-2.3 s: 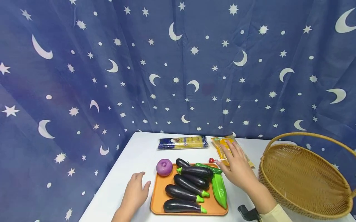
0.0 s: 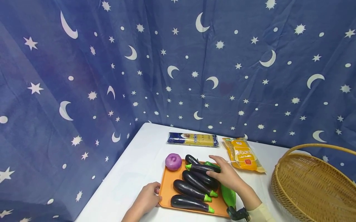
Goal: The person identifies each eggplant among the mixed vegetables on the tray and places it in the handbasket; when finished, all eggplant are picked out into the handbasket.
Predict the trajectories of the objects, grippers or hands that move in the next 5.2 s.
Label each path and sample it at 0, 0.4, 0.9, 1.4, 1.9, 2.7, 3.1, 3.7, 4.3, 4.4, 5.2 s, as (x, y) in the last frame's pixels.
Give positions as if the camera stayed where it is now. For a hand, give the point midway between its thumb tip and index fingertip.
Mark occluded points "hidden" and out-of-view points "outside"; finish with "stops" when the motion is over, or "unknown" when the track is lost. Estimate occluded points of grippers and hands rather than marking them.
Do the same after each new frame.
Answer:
dark purple eggplant with green stem: (204, 168) (204, 168) (203, 169) (203, 170) (203, 168) (211, 162) (220, 158) (241, 158) (259, 162) (263, 163) (281, 170)
right hand: (207, 163) (205, 166) (205, 169) (204, 170) (205, 168) (213, 162) (222, 158) (244, 158) (263, 162) (266, 164) (284, 171)

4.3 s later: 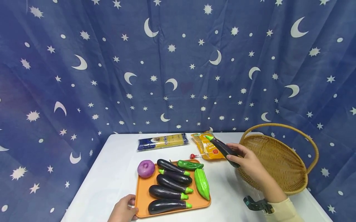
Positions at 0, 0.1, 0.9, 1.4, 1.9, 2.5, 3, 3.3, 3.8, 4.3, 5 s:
dark purple eggplant with green stem: (224, 150) (227, 150) (242, 153) (252, 156) (260, 158) (261, 161) (262, 162) (261, 165) (261, 169) (261, 172) (262, 173)
right hand: (226, 150) (229, 150) (243, 153) (253, 155) (261, 159) (264, 162) (265, 163) (265, 166) (264, 169) (264, 173) (266, 163)

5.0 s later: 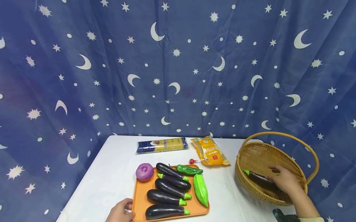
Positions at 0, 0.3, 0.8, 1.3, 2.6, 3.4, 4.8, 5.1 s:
right hand: (266, 171) (265, 164) (259, 155) (245, 149) (206, 150) (184, 156) (163, 168) (162, 168)

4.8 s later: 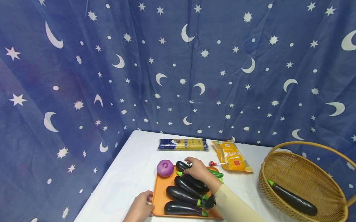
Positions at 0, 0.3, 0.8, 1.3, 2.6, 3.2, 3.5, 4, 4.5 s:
slender dark purple eggplant with green stem: (186, 168) (186, 169) (185, 169) (185, 169) (191, 156) (200, 153) (205, 153) (215, 151) (221, 152)
right hand: (183, 166) (182, 166) (181, 168) (180, 166) (185, 149) (194, 145) (199, 144) (209, 142) (215, 142)

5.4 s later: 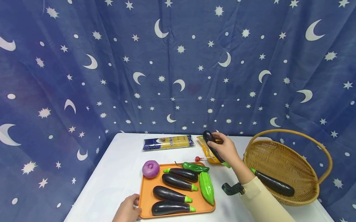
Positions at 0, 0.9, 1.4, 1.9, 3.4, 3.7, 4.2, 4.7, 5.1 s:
slender dark purple eggplant with green stem: (215, 147) (231, 150) (241, 155) (250, 156) (270, 167) (270, 169) (267, 176) (267, 179) (264, 181)
right hand: (209, 138) (226, 140) (235, 142) (245, 144) (264, 157) (263, 159) (261, 169) (261, 173) (262, 166)

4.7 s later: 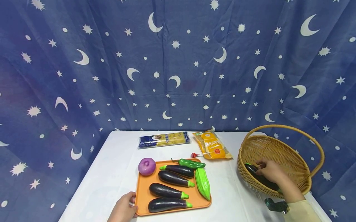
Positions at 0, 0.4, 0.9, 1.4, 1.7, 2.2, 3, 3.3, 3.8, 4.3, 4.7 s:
right hand: (256, 168) (257, 161) (251, 151) (244, 144) (237, 142) (226, 141) (211, 142) (207, 142) (201, 144) (194, 147) (188, 151)

